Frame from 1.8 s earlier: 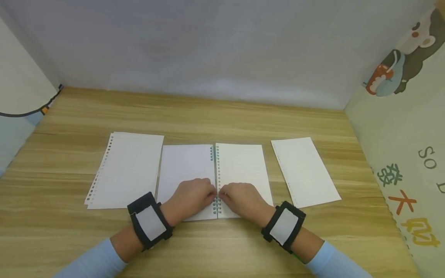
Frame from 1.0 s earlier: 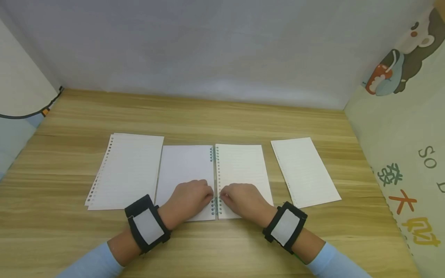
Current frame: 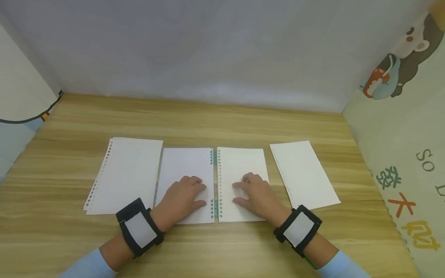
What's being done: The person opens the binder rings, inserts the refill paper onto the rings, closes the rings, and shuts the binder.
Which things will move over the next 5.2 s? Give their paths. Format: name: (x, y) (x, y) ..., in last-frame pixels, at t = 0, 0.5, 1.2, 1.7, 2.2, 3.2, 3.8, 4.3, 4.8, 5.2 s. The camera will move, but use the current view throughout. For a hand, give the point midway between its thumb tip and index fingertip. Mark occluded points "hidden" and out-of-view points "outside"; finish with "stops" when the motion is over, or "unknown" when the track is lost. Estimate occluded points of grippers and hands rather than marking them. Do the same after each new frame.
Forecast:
white punched refill sheet: (304, 175) (304, 175) (304, 175) (304, 175) (305, 174) (307, 167) (299, 165) (277, 173) (257, 175) (244, 174)
left hand: (203, 192) (204, 190) (250, 177) (271, 173) (271, 173) (269, 164) (261, 156) (241, 162) (224, 165) (214, 164)
right hand: (231, 190) (231, 188) (298, 171) (317, 172) (316, 173) (320, 169) (311, 168) (292, 174) (275, 176) (263, 176)

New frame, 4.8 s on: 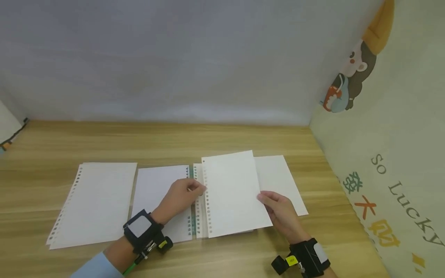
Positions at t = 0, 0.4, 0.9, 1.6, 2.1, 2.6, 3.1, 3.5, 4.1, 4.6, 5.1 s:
white punched refill sheet: (234, 194) (224, 195) (220, 196) (222, 197) stops
left hand: (203, 186) (193, 186) (189, 187) (192, 174) (192, 171) stops
right hand: (254, 192) (243, 192) (240, 193) (241, 194) (241, 193) (242, 193) (242, 195) (243, 194) (242, 193) (243, 196) (243, 198)

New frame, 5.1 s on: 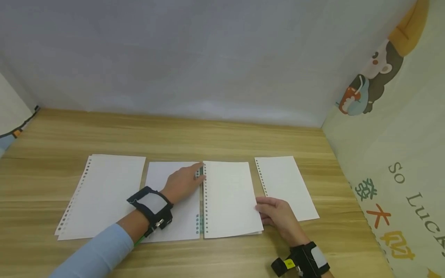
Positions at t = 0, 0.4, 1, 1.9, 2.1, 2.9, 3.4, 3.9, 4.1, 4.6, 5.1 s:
left hand: (202, 168) (202, 168) (204, 172) (202, 179) (204, 197) (202, 212) (203, 211) (204, 213) (204, 214) (200, 188) (204, 168)
right hand: (251, 198) (252, 199) (252, 199) (246, 203) (237, 212) (213, 228) (209, 230) (209, 221) (209, 221) (215, 203) (206, 173)

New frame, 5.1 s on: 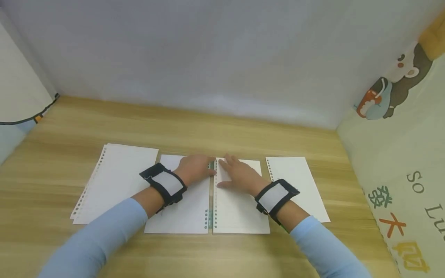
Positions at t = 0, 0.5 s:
right hand: (216, 169) (232, 167)

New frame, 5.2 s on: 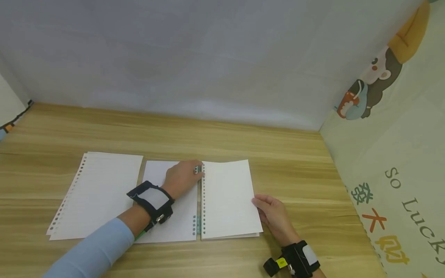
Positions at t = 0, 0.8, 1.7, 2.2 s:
left hand: (202, 168) (203, 177) (203, 213) (203, 213)
right hand: (248, 195) (249, 195) (247, 196) (210, 193)

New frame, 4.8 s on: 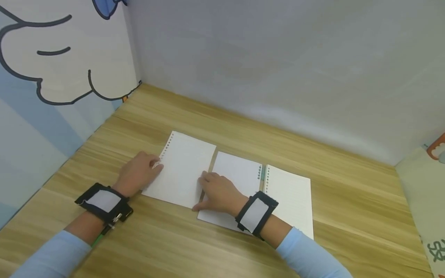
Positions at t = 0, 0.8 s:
white punched refill sheet: (180, 169) (177, 156)
left hand: (160, 161) (167, 140)
right hand: (196, 191) (208, 169)

